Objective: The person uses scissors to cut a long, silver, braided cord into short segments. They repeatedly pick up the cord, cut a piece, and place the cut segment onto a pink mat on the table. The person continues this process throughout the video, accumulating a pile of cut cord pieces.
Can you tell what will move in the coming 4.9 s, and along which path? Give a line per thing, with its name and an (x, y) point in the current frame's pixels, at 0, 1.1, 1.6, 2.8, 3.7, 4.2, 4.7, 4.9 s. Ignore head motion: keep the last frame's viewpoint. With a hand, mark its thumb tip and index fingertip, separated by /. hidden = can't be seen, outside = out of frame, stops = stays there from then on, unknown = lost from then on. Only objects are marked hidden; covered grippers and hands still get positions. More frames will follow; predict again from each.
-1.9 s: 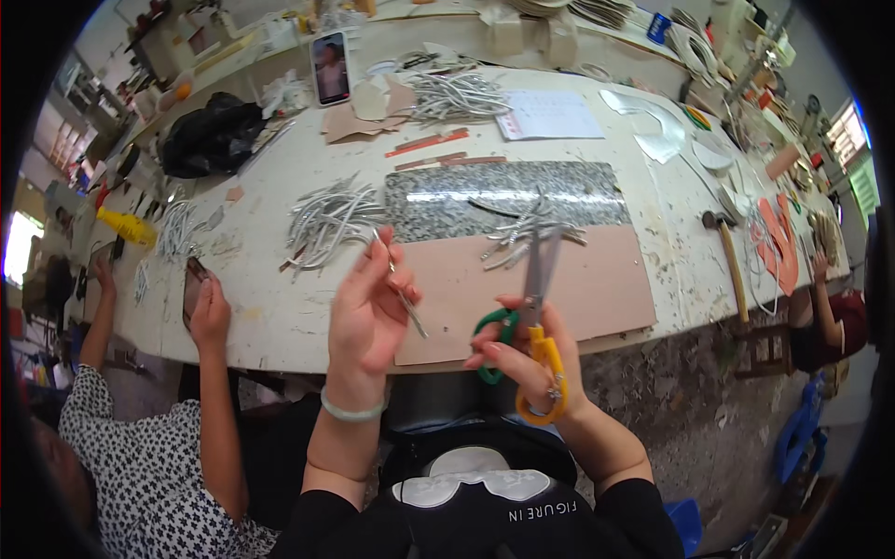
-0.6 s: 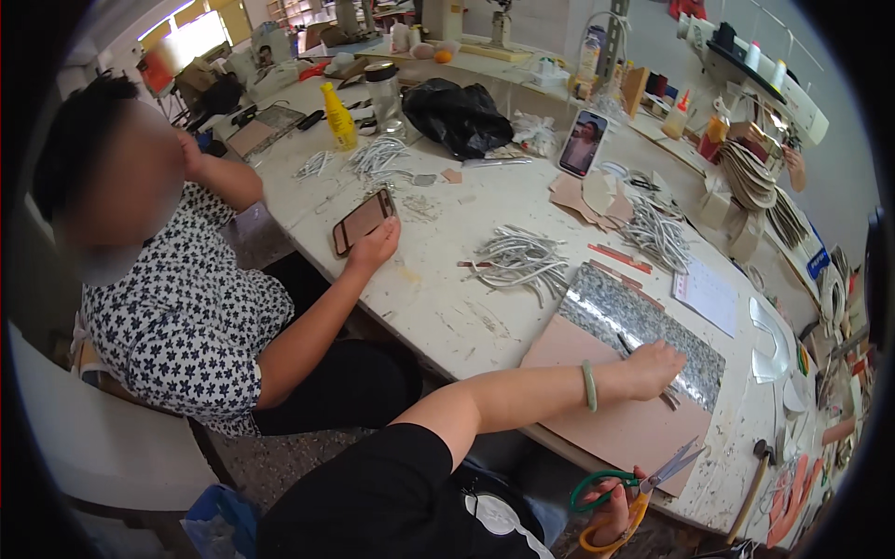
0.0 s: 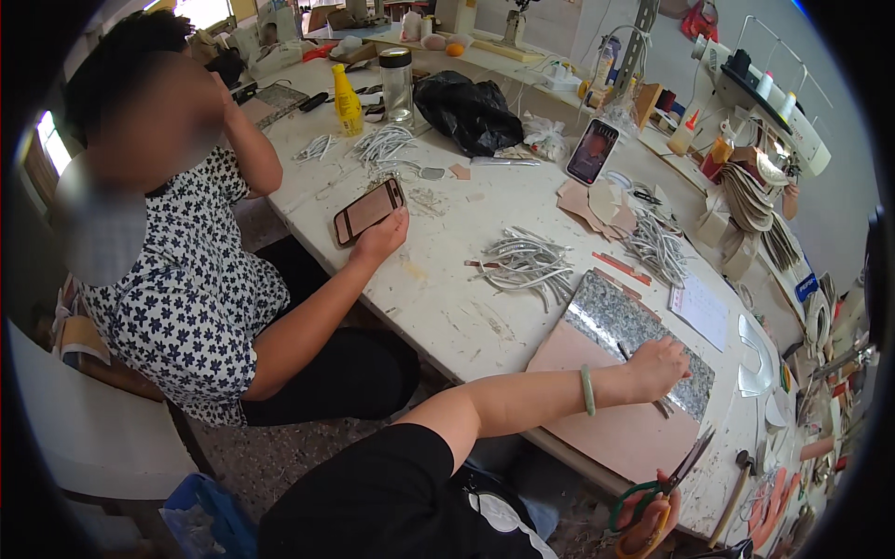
scissors with green and yellow handles: (664, 491) (669, 435) (661, 441) (657, 482) (625, 453) (636, 449) stops
silver braided cord piece: hidden (637, 379) (633, 386) hidden (587, 403) stops
left hand: (680, 374)/(679, 364) (630, 388)/(644, 375) (624, 395)/(639, 383) (610, 483)/(625, 458) (586, 397)/(597, 384) (584, 411)/(596, 398) (585, 416)/(595, 406) (586, 411)/(594, 410)
right hand: (659, 503)/(665, 474) (646, 455)/(690, 420) (636, 461)/(680, 427) (633, 476)/(652, 463) (601, 475)/(646, 437) (622, 471)/(656, 435) (615, 477)/(653, 435) (612, 475)/(653, 432)

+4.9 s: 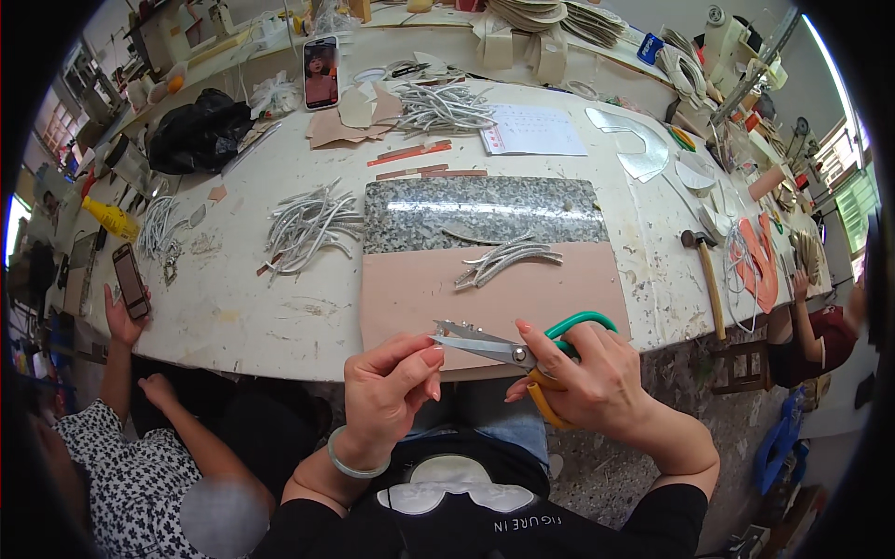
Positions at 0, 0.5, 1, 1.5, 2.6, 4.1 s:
scissors with green and yellow handles: (522, 355) (524, 358) (522, 364) (622, 347) (548, 376) (637, 386)
silver braided cord piece: (432, 349) (438, 350) (443, 343) (443, 360) (490, 366) hidden
left hand: (429, 355)/(440, 344) (438, 355)/(448, 340) (441, 354)/(447, 337) (447, 348)/(455, 338) (499, 367)/(503, 358) (398, 301)/(389, 264)
right hand: (520, 389)/(526, 326) (518, 398)/(525, 330) (515, 398)/(529, 340) (605, 373)/(586, 352) (528, 411)/(559, 355) (661, 389)/(624, 373)

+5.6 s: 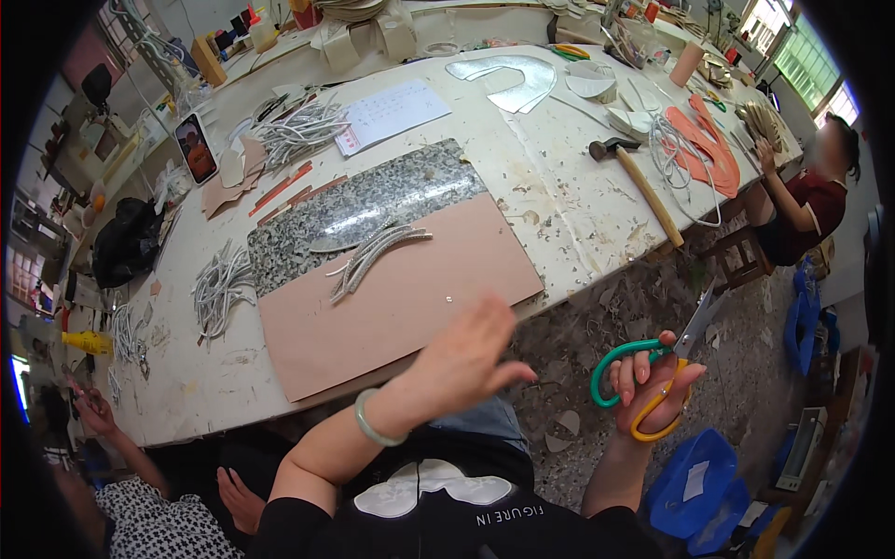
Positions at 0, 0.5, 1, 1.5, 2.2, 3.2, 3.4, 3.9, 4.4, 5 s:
scissors with green and yellow handles: (675, 356) (676, 352) (652, 343) (650, 349) (674, 355) (477, 331) (470, 337) (467, 344) (473, 346) (528, 344)
silver braided cord piece: hidden hidden hidden hidden hidden (399, 363) (400, 365) (399, 368) (407, 375) (418, 359)
left hand: (514, 367)/(502, 307) (502, 375)/(498, 325) (469, 333)/(449, 294) (463, 336)/(451, 303) (491, 296)/(490, 276) (402, 338)/(421, 312) (410, 350)/(421, 324) (414, 363)/(421, 335) (420, 357)/(430, 340) (430, 350)/(435, 331)
right hand: (704, 369)/(670, 330) (705, 369)/(668, 330) (682, 353)/(642, 323) (680, 361)/(638, 330) (702, 375)/(665, 336) (460, 376)/(499, 306) (457, 379)/(493, 310) (454, 391)/(482, 316) (458, 397)/(484, 321) (492, 393)/(527, 333)

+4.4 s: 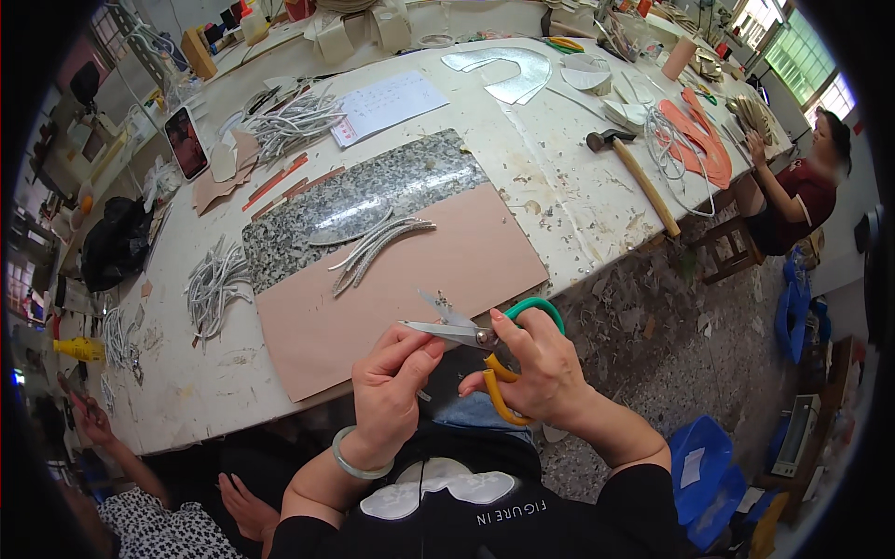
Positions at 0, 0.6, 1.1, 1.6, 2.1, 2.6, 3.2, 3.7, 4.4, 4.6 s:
scissors with green and yellow handles: (484, 337) (538, 333) (497, 348) (500, 349) (492, 334) (479, 340) (480, 341) (491, 344) (482, 346) (477, 348)
silver braided cord piece: (418, 369) (429, 349) (410, 339) (418, 341) (400, 368) (399, 366) (399, 371) (419, 352) (419, 363) (418, 363)
left hand: (431, 350)/(441, 331) (440, 342)/(444, 322) (389, 303)/(396, 287) (420, 335)/(408, 294) (424, 356)/(436, 331) (420, 360)/(430, 332) (426, 363)/(436, 338) (430, 354)/(438, 333) (434, 369)/(441, 347) (432, 368)/(438, 350)
right hand: (469, 389)/(496, 310) (503, 384)/(536, 322) (462, 388)/(476, 334) (471, 371)/(487, 328) (481, 378)/(512, 311) (477, 376)/(496, 312) (474, 379)/(489, 316) (479, 404)/(497, 333) (470, 384)/(493, 314) (464, 386)/(488, 319)

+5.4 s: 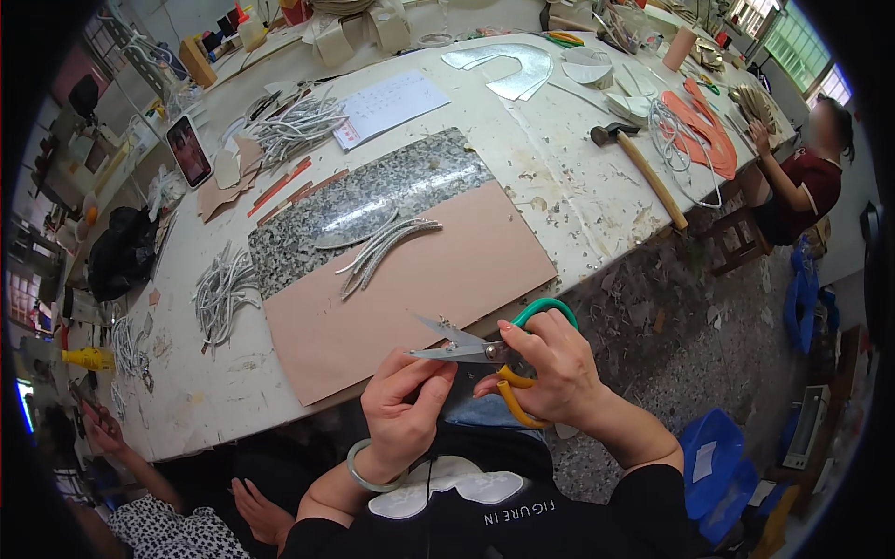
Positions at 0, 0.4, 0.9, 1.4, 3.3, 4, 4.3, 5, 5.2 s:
scissors with green and yellow handles: (494, 352) (546, 318) (540, 349) (565, 382) (609, 380) (562, 352) (572, 338) (543, 323) (521, 322)
silver braided cord piece: (439, 366) (445, 355) (295, 306) (197, 263) stops
silver braided cord piece: hidden hidden hidden hidden hidden hidden (408, 222) (439, 350) (441, 361)
left hand: (446, 373)/(449, 351) (446, 361)/(451, 337) (226, 268)/(217, 246) (550, 354)/(555, 356) (381, 331)/(380, 307) (421, 232)/(415, 217) (407, 225)/(408, 211) (453, 307)/(473, 290) (453, 324)/(471, 301)
right hand: (482, 389)/(504, 328) (526, 357)/(544, 319) (584, 353)/(514, 350) (618, 391)/(536, 381) (609, 386)/(599, 379) (596, 342)/(541, 358) (609, 342)/(548, 345) (519, 367)/(551, 298) (510, 363)/(535, 291)

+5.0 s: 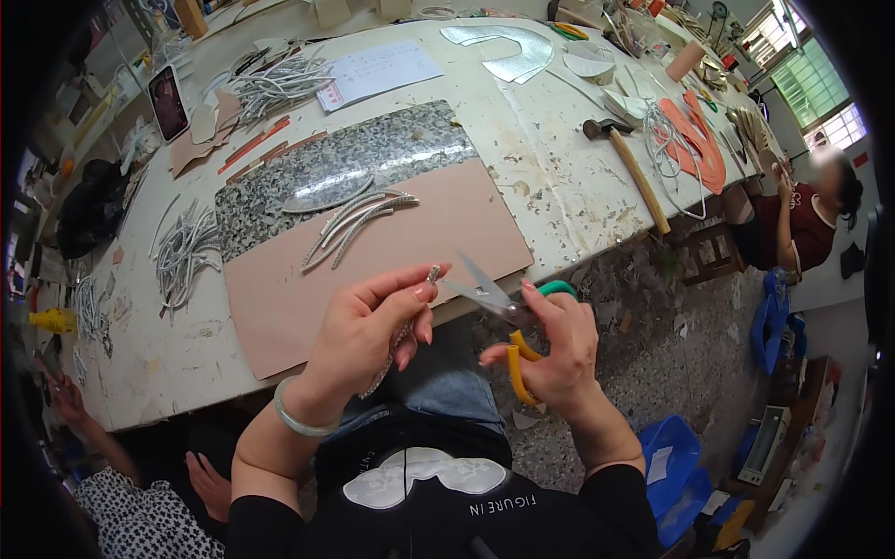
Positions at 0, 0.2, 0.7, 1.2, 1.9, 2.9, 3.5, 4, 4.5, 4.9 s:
scissors with green and yellow handles: (515, 313) (492, 310) (485, 313) (486, 315) (496, 322) (519, 353) (501, 337) (475, 351) (448, 333) (451, 332)
silver braided cord piece: (403, 333) (404, 345) (396, 361) (397, 362) (402, 370) (439, 363) (396, 356) (360, 349) (354, 385) (364, 390)
left hand: (422, 287)/(444, 271) (420, 306)/(441, 283) (417, 318)/(436, 304) (419, 321)/(438, 320) (427, 330)/(442, 329) (453, 340)/(468, 323) (444, 365)/(447, 336) (345, 315)/(361, 289) (357, 347)/(375, 320) (364, 350)/(384, 325)
right hand: (485, 357)/(526, 288) (477, 352)/(510, 279) (474, 351)/(496, 281) (475, 353)/(494, 290) (483, 353)/(511, 292) (502, 377)/(527, 342) (473, 345)/(483, 306) (441, 410)/(463, 326) (450, 369)/(463, 295) (450, 366)/(464, 302)

